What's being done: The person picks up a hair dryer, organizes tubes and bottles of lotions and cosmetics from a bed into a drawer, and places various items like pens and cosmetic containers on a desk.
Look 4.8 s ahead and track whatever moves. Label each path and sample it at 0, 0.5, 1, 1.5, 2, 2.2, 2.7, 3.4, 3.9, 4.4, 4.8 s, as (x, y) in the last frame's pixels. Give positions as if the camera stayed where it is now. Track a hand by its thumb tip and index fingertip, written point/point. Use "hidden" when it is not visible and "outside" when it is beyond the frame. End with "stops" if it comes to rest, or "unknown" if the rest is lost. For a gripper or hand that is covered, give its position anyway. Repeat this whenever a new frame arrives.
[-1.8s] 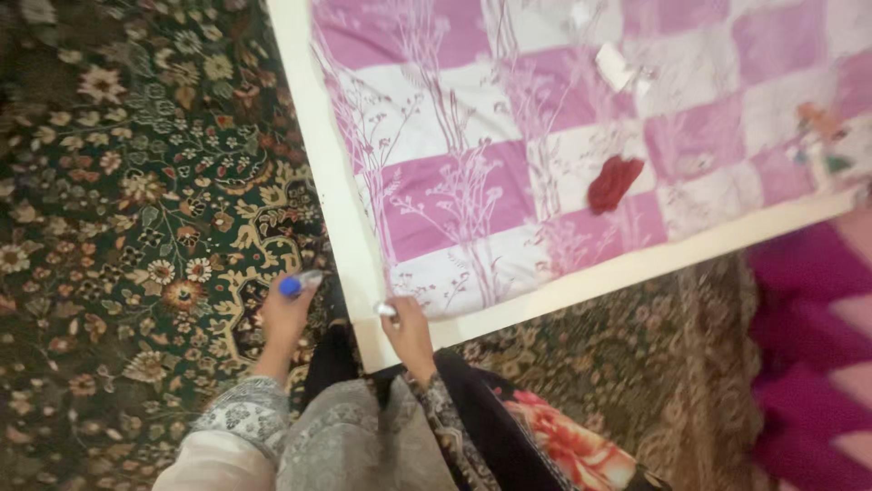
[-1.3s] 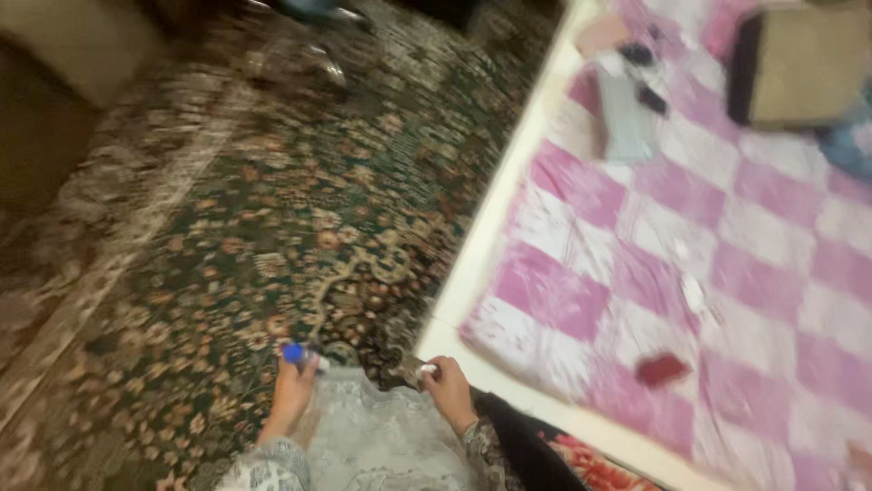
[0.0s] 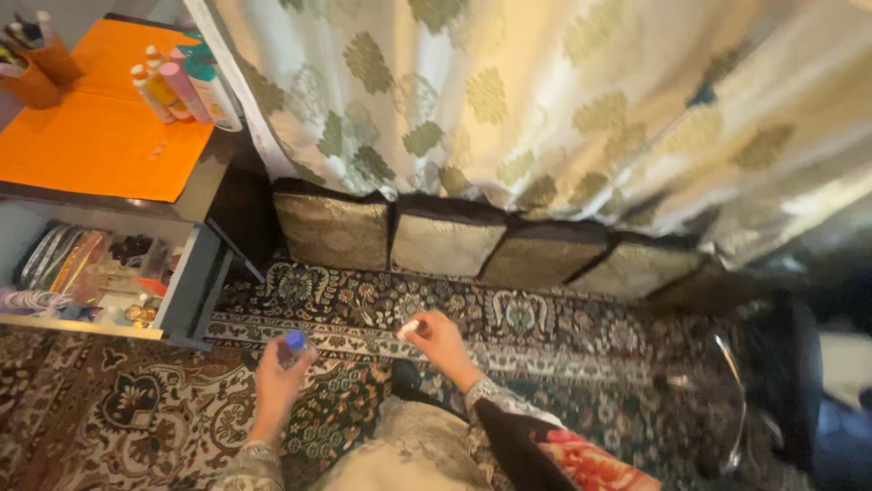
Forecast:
small bottle with blue cap: (292, 346) (218, 182) (200, 115) (205, 114) (205, 113) (209, 113) (209, 113) hidden hidden hidden hidden
slim bottle with white cap: (410, 329) (314, 168) (231, 112) (228, 128) (226, 134) (227, 128) (227, 128) hidden hidden hidden hidden
left hand: (313, 352)/(297, 340) (239, 203)/(220, 194) (218, 141)/(211, 127) (226, 142)/(219, 128) (221, 149)/(208, 131) (226, 172)/(218, 157) (259, 171)/(251, 155) (407, 335)/(433, 273) outside outside outside
right hand: (407, 333)/(413, 322) (319, 183)/(319, 172) (237, 126)/(243, 121) (236, 142)/(240, 139) (242, 154)/(247, 145) (254, 169)/(254, 161) (328, 239)/(335, 233) (404, 426)/(430, 423) outside outside outside

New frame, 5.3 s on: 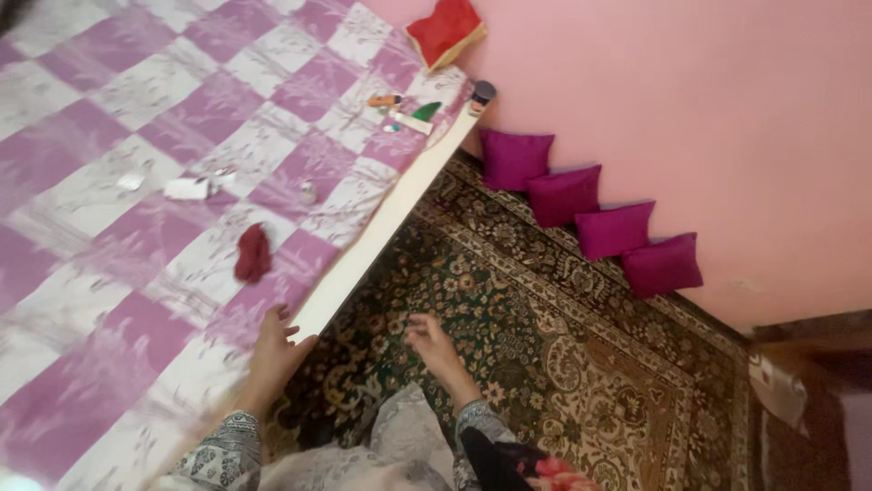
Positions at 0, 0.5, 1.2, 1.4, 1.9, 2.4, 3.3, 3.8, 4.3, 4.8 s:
panda-shaped container: (308, 192) (308, 192) (308, 192) (308, 192) (308, 192) (305, 189) (363, 106) (407, 131) (469, 210) (447, 425)
plain white cream tube: (411, 123) (411, 123) (411, 123) (411, 123) (410, 118) (407, 120) (395, 90) (392, 95) (411, 200) (359, 408)
white tube with blue print: (388, 108) (388, 108) (388, 108) (388, 108) (388, 108) (388, 108) (391, 95) (396, 111) (413, 218) (376, 431)
left hand: (315, 337)/(284, 305) (397, 211)/(368, 193) (343, 174)/(322, 179) (333, 185)/(316, 195) (311, 219)/(308, 226) (313, 187)/(300, 200) (368, 104)/(357, 112) (405, 127)/(395, 132) (455, 201)/(436, 216) (419, 411)/(417, 425)
right hand: (410, 330)/(409, 314) (491, 196)/(483, 196) (453, 109)/(448, 113) (439, 116)/(434, 119) (422, 128)/(416, 116) (411, 127)/(414, 119) (397, 94)/(387, 91) (402, 97)/(391, 115) (429, 208)/(409, 217) (374, 429)/(361, 441)

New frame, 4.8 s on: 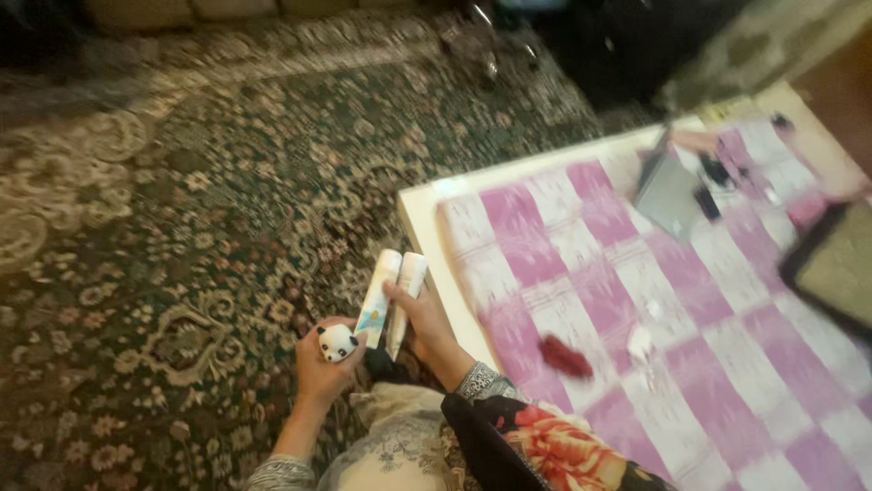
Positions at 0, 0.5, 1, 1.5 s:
panda-shaped container: (337, 342) (128, 158) outside outside
plain white cream tube: (406, 293) (226, 138) (124, 67) outside
white tube with blue print: (379, 296) (195, 142) (12, 17) outside
left hand: (364, 335)/(356, 326) (165, 150)/(158, 151) outside outside
right hand: (388, 285)/(384, 278) (223, 127)/(222, 137) (127, 75)/(131, 83) outside

